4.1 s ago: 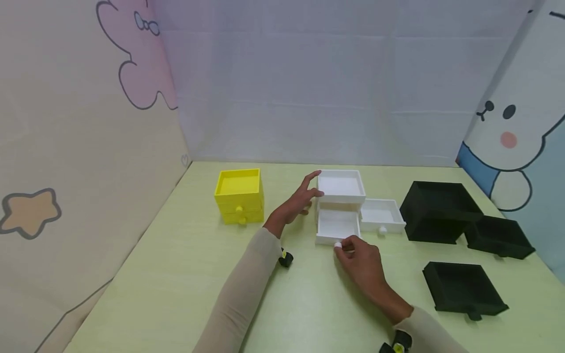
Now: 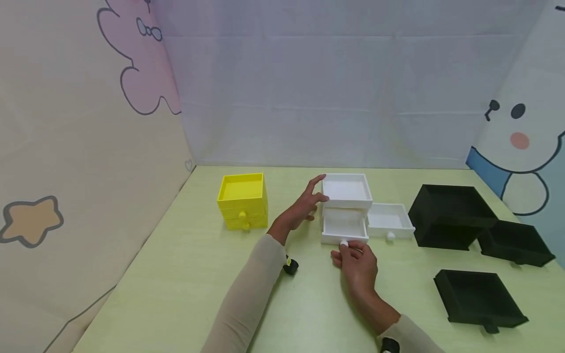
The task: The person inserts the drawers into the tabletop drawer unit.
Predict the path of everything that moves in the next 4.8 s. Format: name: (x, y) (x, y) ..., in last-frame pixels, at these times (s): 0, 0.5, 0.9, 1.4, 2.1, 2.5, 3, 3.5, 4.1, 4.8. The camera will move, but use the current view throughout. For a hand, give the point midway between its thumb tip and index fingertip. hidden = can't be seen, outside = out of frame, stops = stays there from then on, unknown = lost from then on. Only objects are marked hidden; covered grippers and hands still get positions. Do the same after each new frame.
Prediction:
right hand: (342, 245) (342, 244) (342, 242) (342, 240) (342, 236) (342, 231) (341, 228) (342, 228) (363, 238) (391, 239)

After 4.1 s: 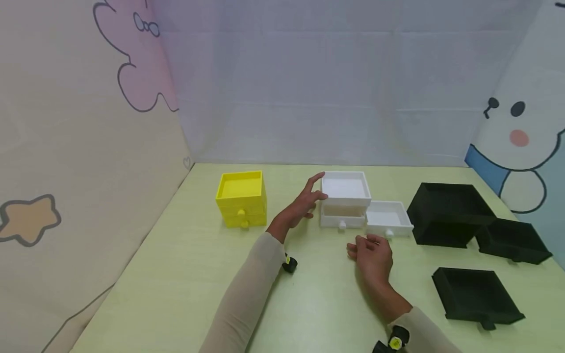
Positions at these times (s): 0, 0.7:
right hand: (361, 237) (389, 238)

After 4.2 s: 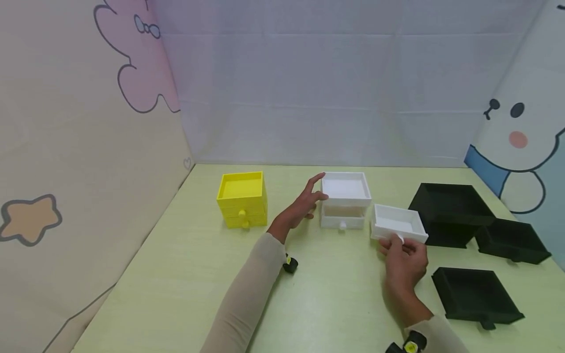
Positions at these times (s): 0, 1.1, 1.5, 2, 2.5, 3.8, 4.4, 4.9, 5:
small white drawer with knob: (398, 224) (395, 230) (385, 229) (372, 231) (363, 229) (348, 226) stops
right hand: (397, 237) (394, 248) (382, 250) (369, 250) (360, 248) (346, 243) stops

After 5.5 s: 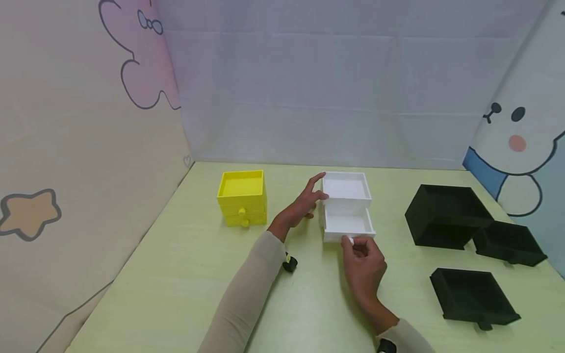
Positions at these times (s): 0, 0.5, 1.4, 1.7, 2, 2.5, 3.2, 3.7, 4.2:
right hand: (346, 241) (346, 240) (348, 236) (347, 234) (347, 233) (346, 230) (346, 227) (346, 224) (345, 222)

